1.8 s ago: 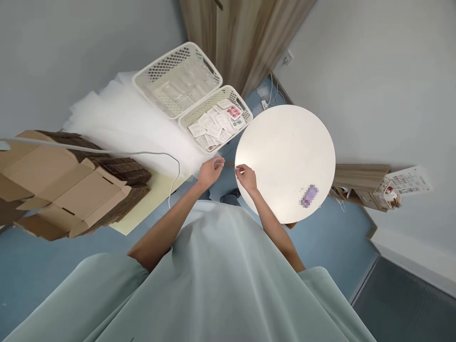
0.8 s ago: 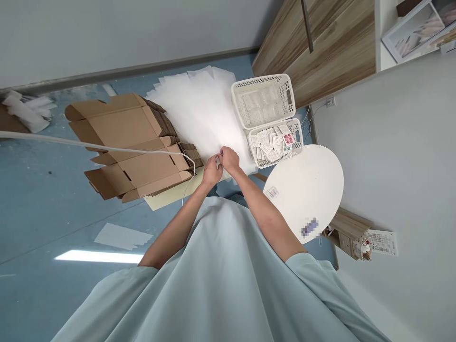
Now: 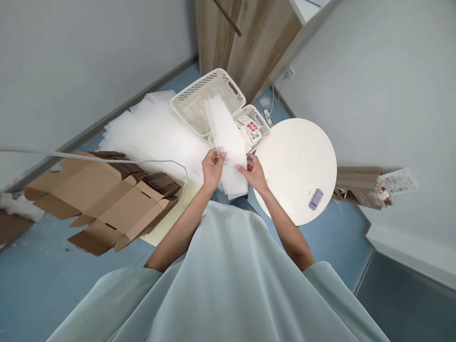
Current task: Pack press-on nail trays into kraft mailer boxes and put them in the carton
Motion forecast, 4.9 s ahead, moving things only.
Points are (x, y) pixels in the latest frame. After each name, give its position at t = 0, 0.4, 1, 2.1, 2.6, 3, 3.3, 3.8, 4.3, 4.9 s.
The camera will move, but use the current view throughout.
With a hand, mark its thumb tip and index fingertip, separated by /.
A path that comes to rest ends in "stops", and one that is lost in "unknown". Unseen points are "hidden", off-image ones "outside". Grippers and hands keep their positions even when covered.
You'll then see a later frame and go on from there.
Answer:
white foam wrapping sheet: (227, 145) (277, 167) (302, 181) (304, 187) (290, 180) (285, 180) (285, 183) (284, 184) (284, 185) (290, 186)
small press-on nail tray: (263, 182) (263, 182) (263, 182) (263, 182) (263, 182) (263, 182) (262, 183) (266, 185) (274, 196) (275, 195)
left hand: (225, 152)/(223, 151) (274, 167)/(270, 163) (297, 179)/(293, 176) (304, 186)/(299, 189) (281, 174)/(277, 174) (272, 174)/(271, 173) (260, 187)/(263, 178) (262, 191)/(266, 181) (269, 199)/(275, 192) (270, 199)/(275, 191)
right hand: (236, 164)/(243, 156) (286, 170)/(283, 172) (311, 186)/(306, 188) unknown

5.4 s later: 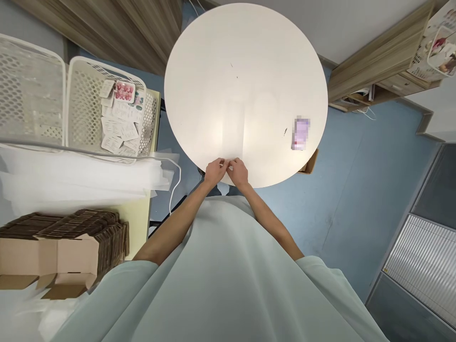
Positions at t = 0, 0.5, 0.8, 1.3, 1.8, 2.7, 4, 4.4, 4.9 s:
white foam wrapping sheet: (232, 141) (232, 144) (232, 143) (232, 143) (230, 142) (226, 140) (227, 139) (227, 135) (230, 159)
left hand: (228, 160)/(228, 163) (224, 162)/(226, 164) (223, 163)/(224, 164) (238, 176)/(239, 160) (234, 169)/(237, 159) (224, 154)/(221, 146) (222, 150)/(223, 153) (223, 151)/(228, 139) (226, 172)/(230, 160)
right hand: (227, 164)/(226, 168) (239, 162)/(242, 160) (237, 161)/(238, 163) (239, 161)/(240, 163) (244, 167)/(236, 158) (236, 149)/(234, 143) (237, 146)/(238, 142) (235, 148)/(228, 142) (232, 172)/(230, 163)

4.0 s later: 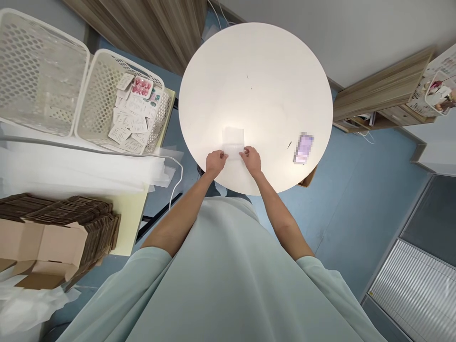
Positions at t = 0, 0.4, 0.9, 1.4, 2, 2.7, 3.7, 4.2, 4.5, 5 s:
white foam wrapping sheet: (233, 144) (233, 141) (233, 164) (232, 155) (231, 155) (205, 149) stops
left hand: (226, 155)/(226, 157) (227, 156)/(234, 145) (227, 177)/(232, 165) (231, 159)/(228, 156) (229, 158)/(221, 154) (198, 152)/(199, 148) (204, 182)/(206, 173) (147, 207)/(146, 196) (86, 237)/(76, 228) (85, 246)/(89, 234)
right hand: (241, 152)/(243, 149) (239, 155)/(233, 148) (233, 177)/(232, 168) (238, 157)/(237, 157) (240, 158)/(237, 154) (210, 155)/(211, 151) (233, 172)/(232, 172) (198, 199)/(199, 197) (136, 229)/(142, 224) (92, 248)/(93, 249)

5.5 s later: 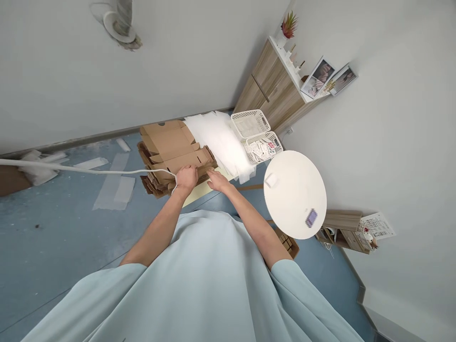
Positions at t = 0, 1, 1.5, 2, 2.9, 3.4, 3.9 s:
kraft cardboard mailer box: (184, 164) (259, 150) (299, 180) (294, 198) (287, 199) stops
left hand: (194, 170)/(196, 170) (258, 159)/(268, 157) (290, 192)/(297, 195) (283, 208)/(287, 211) (276, 203)/(276, 203) (276, 202)/(277, 196) (277, 198)/(277, 198)
right hand: (208, 182)/(204, 173) (292, 155)/(283, 157) (314, 198)/(311, 195) (302, 214)/(301, 215) (291, 202)/(293, 199) (283, 213)/(292, 202) (284, 213)/(292, 201)

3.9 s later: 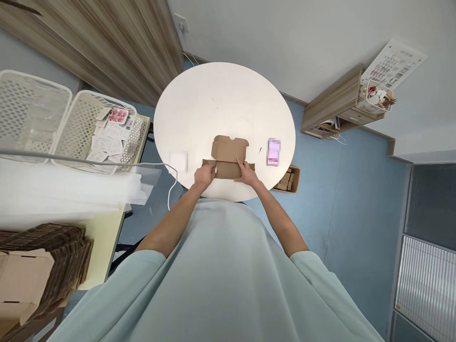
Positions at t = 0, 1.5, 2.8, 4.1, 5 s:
right hand: (234, 181)/(236, 157) (233, 183)/(236, 156) (237, 174)/(241, 175) (238, 170)/(241, 174) (224, 170)/(229, 169)

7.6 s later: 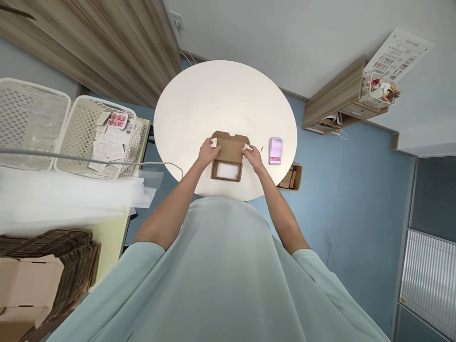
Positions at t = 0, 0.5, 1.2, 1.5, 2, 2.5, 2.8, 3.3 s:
kraft cardboard mailer box: (229, 159) (230, 157) (230, 166) (230, 168) (228, 172) (229, 170) stops
left hand: (219, 148)/(211, 137) (219, 152)/(214, 137) (215, 178)/(215, 164) (214, 182)/(218, 175) (215, 184)/(216, 177) (215, 182)/(216, 177) (216, 180)/(217, 176) (218, 178)/(218, 174)
right hand: (241, 148)/(247, 142) (242, 153)/(247, 143) (243, 179)/(246, 167) (243, 182)/(242, 175) (242, 185)/(241, 179) (242, 183)/(241, 179) (243, 181)/(242, 178) (243, 177)/(243, 172)

